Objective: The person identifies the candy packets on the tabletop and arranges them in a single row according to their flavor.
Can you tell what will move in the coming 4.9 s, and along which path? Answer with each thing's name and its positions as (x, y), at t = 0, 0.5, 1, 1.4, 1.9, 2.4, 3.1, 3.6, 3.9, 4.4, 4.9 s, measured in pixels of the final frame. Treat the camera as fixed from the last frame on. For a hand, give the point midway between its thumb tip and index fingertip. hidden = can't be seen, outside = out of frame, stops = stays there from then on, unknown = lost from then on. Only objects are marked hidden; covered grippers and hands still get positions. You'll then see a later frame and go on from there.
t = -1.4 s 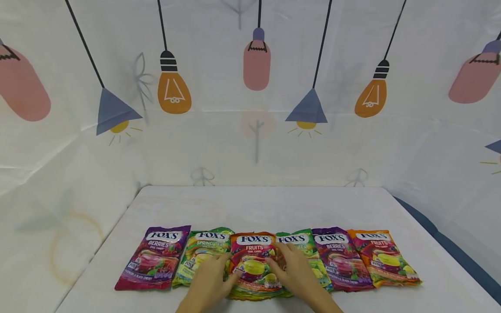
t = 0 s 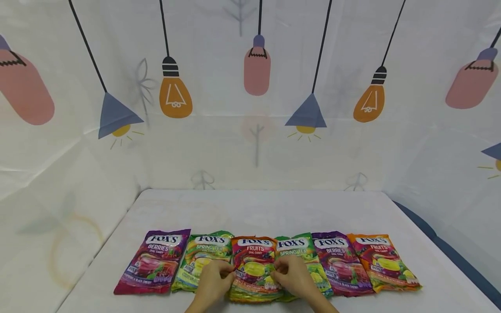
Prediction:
red-orange Fox's Fruits candy packet: (254, 268) (249, 254) (240, 236) (234, 229) (228, 217) (218, 206) (211, 203) (208, 201) (208, 200) (206, 201) (203, 202)
left hand: (237, 278) (230, 261) (220, 243) (216, 234) (209, 222) (200, 211) (192, 207) (189, 205) (189, 202) (187, 203) (184, 203)
right hand: (271, 278) (266, 262) (255, 244) (250, 236) (242, 224) (231, 214) (223, 209) (219, 207) (219, 206) (216, 208) (213, 210)

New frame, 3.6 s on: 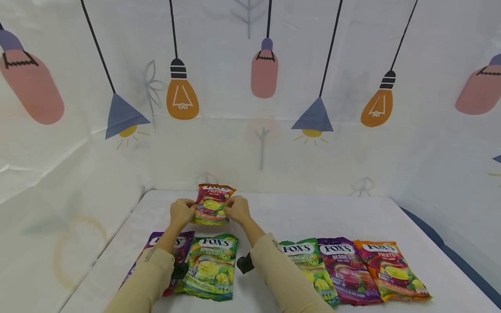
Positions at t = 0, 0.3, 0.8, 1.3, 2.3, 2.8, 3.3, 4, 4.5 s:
left hand: (193, 206) (193, 204) (191, 205) (188, 205) (185, 213) (183, 220) (189, 215) (226, 227) (247, 242)
right hand: (224, 209) (224, 208) (221, 210) (217, 213) (218, 218) (218, 223) (221, 220) (246, 229) (281, 244)

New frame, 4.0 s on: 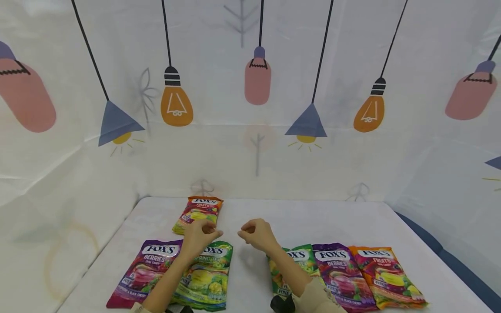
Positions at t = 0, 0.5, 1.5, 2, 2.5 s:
left hand: (219, 233) (241, 248) (277, 266) (304, 274) (328, 285)
right hand: (240, 235) (275, 250) (332, 272) (359, 279) (375, 283)

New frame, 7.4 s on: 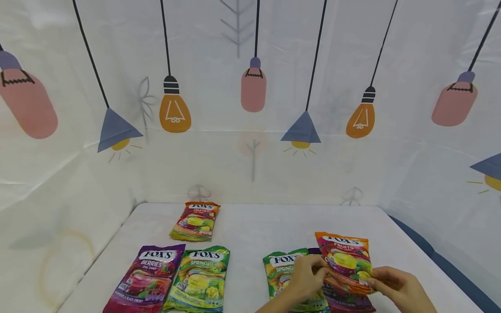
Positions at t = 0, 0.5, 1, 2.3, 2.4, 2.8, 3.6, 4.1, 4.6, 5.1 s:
red-orange Fox's Fruits candy packet: (344, 262) (334, 255) (321, 249) (292, 232) (289, 231) (280, 227) (263, 219) (254, 216) (249, 215) (242, 215)
left hand: (334, 274) (322, 268) (310, 262) (279, 245) (276, 243) (268, 238) (249, 228) (241, 224) (235, 221) (228, 222)
right hand: (373, 282) (359, 273) (345, 266) (310, 248) (308, 247) (298, 241) (277, 231) (267, 226) (260, 223) (253, 222)

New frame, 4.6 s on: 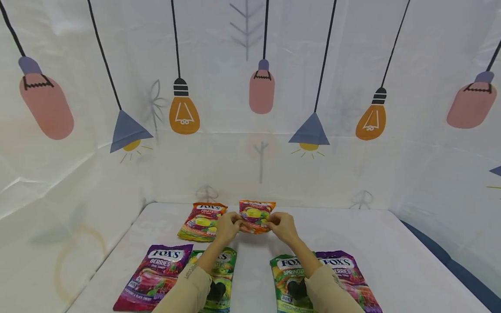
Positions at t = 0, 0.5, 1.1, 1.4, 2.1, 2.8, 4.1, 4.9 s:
red-orange Fox's Fruits candy packet: (256, 217) (249, 216) (242, 219) (242, 220) (241, 222) stops
left hand: (242, 222) (235, 223) (229, 226) (228, 226) (223, 234) (221, 234) (225, 235) (246, 250)
right hand: (267, 225) (260, 224) (255, 227) (254, 227) (257, 236) (253, 234) (256, 236) (275, 242)

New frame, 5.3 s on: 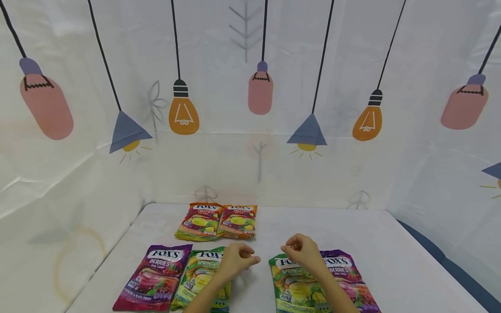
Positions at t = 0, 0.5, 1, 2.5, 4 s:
left hand: (257, 260) (272, 276) (277, 291) (284, 312) (282, 303)
right hand: (285, 251) (301, 263) (324, 286) (327, 310) (318, 297)

